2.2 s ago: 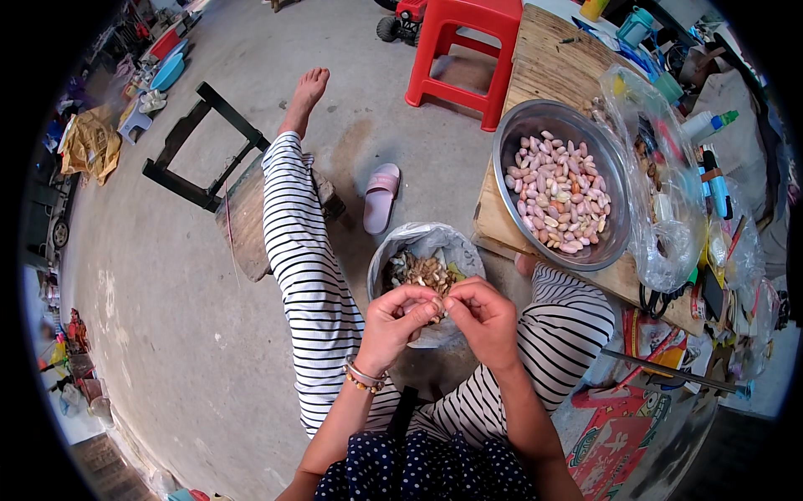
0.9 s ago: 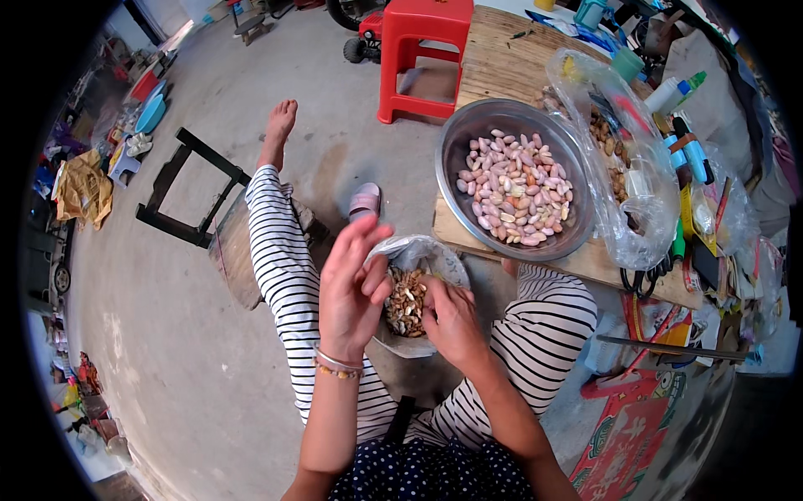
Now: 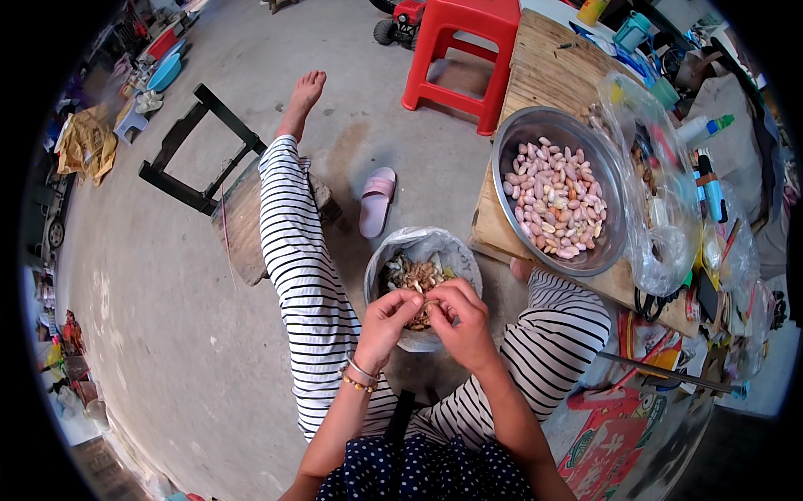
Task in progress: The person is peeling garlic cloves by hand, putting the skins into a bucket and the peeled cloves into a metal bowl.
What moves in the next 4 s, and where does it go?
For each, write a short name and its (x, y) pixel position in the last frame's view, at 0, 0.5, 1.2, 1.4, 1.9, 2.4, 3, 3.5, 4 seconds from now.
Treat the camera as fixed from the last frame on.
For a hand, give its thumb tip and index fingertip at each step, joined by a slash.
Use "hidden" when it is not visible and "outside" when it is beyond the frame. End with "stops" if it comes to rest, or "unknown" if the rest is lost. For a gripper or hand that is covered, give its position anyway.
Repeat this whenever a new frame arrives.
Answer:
right hand: (433, 307)/(432, 296) (432, 303)/(433, 295) (431, 303)/(430, 297) (428, 301)/(425, 296) (436, 295)/(428, 289) (440, 302)/(445, 288) (432, 304)/(439, 300) (433, 307)/(435, 304) (531, 297)/(548, 291)

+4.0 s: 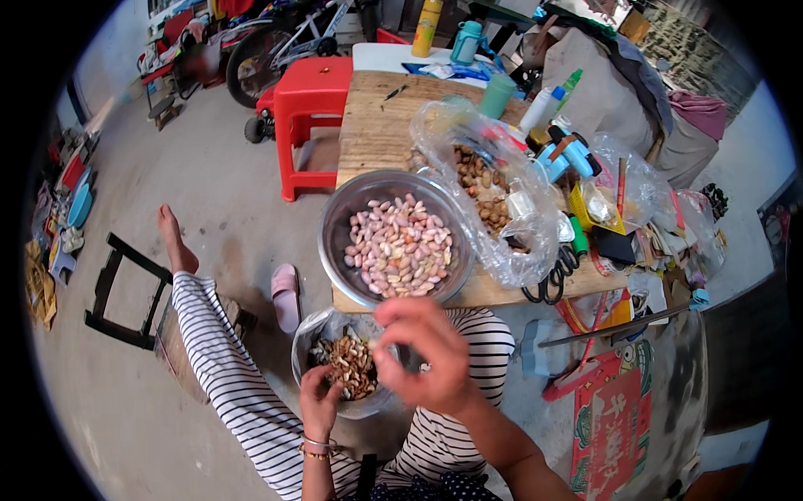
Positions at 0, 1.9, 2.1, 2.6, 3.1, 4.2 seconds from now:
tan peanut pod: hidden (483, 176) (444, 311) (347, 361) (340, 362) (347, 366)
left hand: (339, 385)/(331, 370) (316, 358)/(322, 349) (330, 360)/(339, 351) (318, 360)/(339, 352) (333, 366)/(330, 358) (343, 371)/(341, 368)
right hand: (379, 345)/(388, 336) (482, 197)/(478, 172) (448, 310)/(437, 278) (354, 368)/(340, 351) (346, 367)/(344, 359) (354, 366)/(350, 371)

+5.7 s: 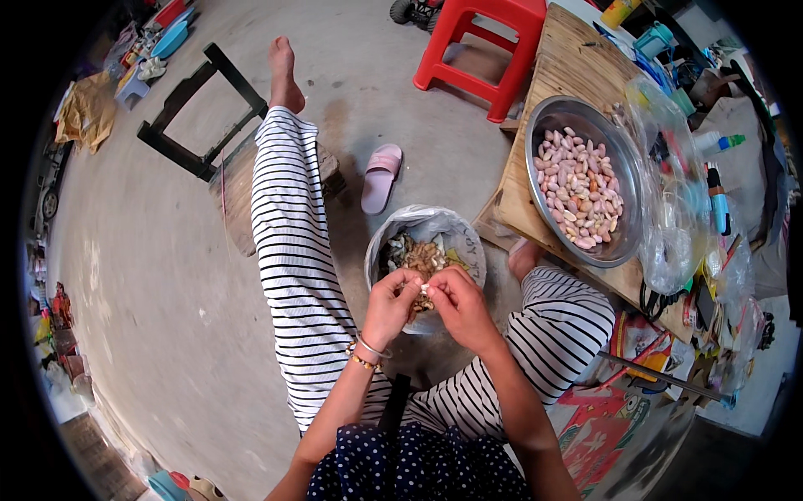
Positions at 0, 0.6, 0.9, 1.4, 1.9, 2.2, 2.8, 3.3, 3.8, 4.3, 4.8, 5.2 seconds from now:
tan peanut pod: (424, 288) (431, 282) (433, 288) (433, 285) (439, 287) (486, 261) (607, 192) (597, 206) (600, 203) hidden hidden hidden
brown peanut pod: hidden hidden hidden hidden hidden hidden hidden hidden hidden hidden (463, 231) (449, 255)
left hand: (419, 278)/(422, 286) (423, 281)/(430, 282) (425, 285)/(428, 286) (424, 282)/(431, 285) (426, 282)/(430, 287) (533, 204)/(528, 207) (600, 198)/(597, 187) (589, 181)/(586, 179) (592, 201)/(584, 200) (582, 178)/(579, 171) (453, 207)/(467, 210) (439, 267)/(439, 254)
right hand: (431, 290)/(434, 285) (445, 290)/(434, 276) (446, 286)/(439, 278) (446, 284)/(439, 278) (454, 292)/(444, 286) (601, 238)/(594, 230) (620, 197)/(614, 197) (616, 214)/(615, 204) (613, 211)/(616, 197) (612, 244)/(617, 236) (475, 284)/(468, 276) (452, 264)/(447, 262)

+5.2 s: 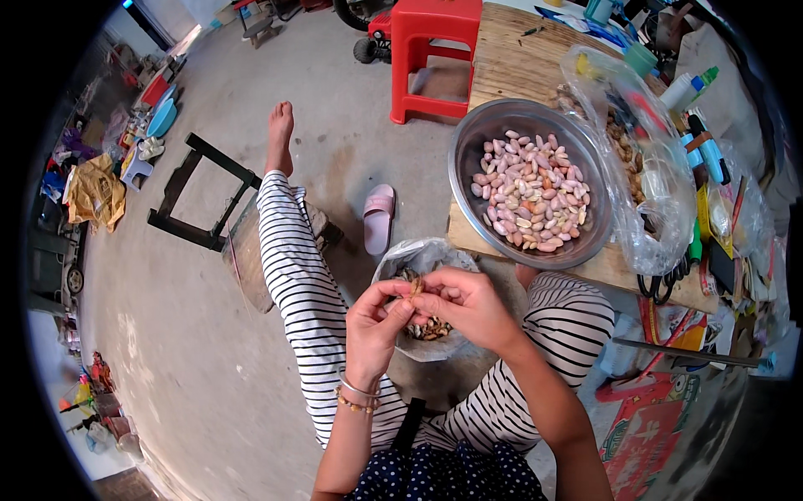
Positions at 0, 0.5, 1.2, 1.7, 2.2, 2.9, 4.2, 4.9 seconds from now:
brown peanut pod: hidden hidden hidden hidden hidden (392, 327) (430, 309) (425, 304)
left hand: (409, 299)/(410, 287) (412, 298)/(410, 286) (402, 304)/(409, 287) (399, 300)/(407, 289) (414, 306)/(424, 288) (357, 290)/(397, 274) (434, 322)/(435, 300) (413, 306)/(426, 289)
right hand: (418, 295)/(417, 294) (417, 293)/(416, 302) (414, 292)/(421, 302) (418, 297)/(415, 301) (520, 264)/(520, 252) (425, 325)/(425, 301) (433, 311)/(434, 311) (441, 306)/(426, 304)

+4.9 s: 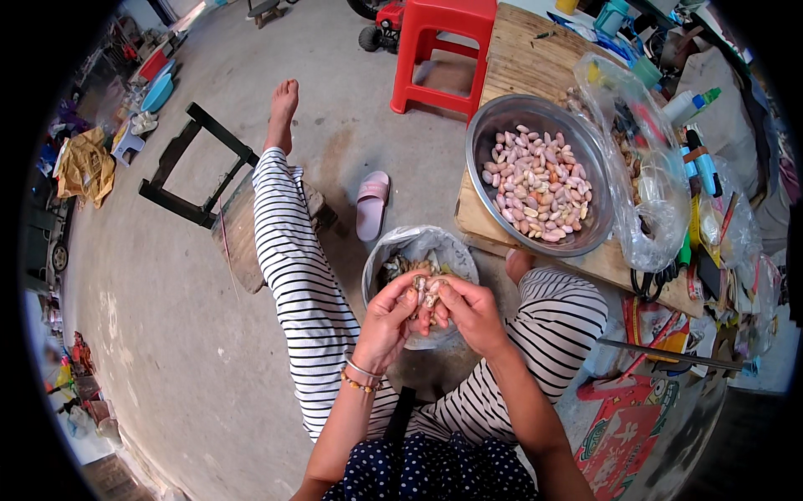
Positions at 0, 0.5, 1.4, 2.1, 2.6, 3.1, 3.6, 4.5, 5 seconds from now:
handful of unshelled peanuts: hidden hidden hidden hidden (629, 177) (637, 179) (429, 311) (405, 314) (399, 304)
left hand: (413, 289)/(426, 274) (409, 287)/(420, 288) (407, 289)/(417, 294) (410, 297)/(417, 296) (408, 301)/(407, 290) (404, 297)/(407, 288) (412, 278)/(451, 274) (401, 284)/(418, 277) (423, 295)/(422, 284)
right hand: (442, 290)/(426, 289) (439, 294)/(436, 285) (422, 308)/(420, 288) (533, 254)/(546, 237) (634, 188)/(631, 164) (635, 171)/(637, 158) (439, 350)/(416, 308) (448, 279)/(437, 286) (435, 286)/(430, 307)

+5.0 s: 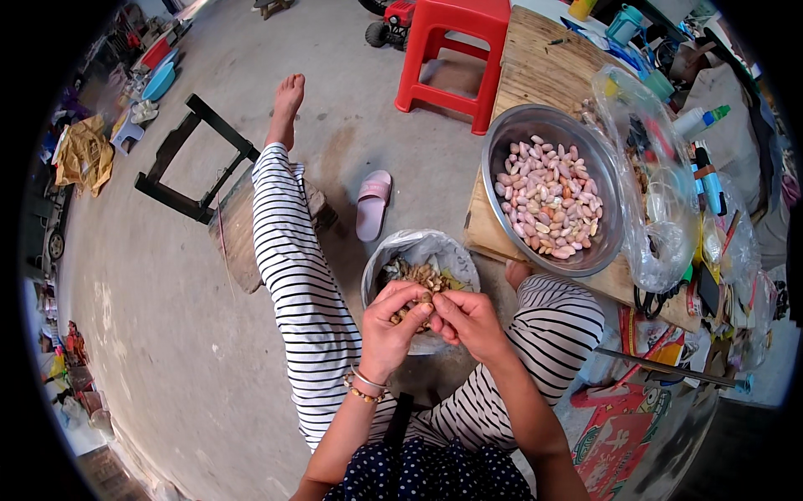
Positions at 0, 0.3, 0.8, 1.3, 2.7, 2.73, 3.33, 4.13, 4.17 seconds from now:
left hand: (427, 306)/(426, 294) (429, 306)/(431, 298) (431, 307)/(432, 303) (420, 300)/(426, 298) (424, 312)/(427, 311) (425, 313)/(427, 312) (425, 311)/(425, 309) (424, 310)/(426, 303) (422, 308)/(425, 300)
right hand: (439, 297)/(433, 318) (444, 295)/(438, 317) (440, 297)/(433, 315) (439, 305)/(430, 321) (435, 303)/(433, 309) (436, 302)/(433, 309) (439, 294)/(439, 301) stops

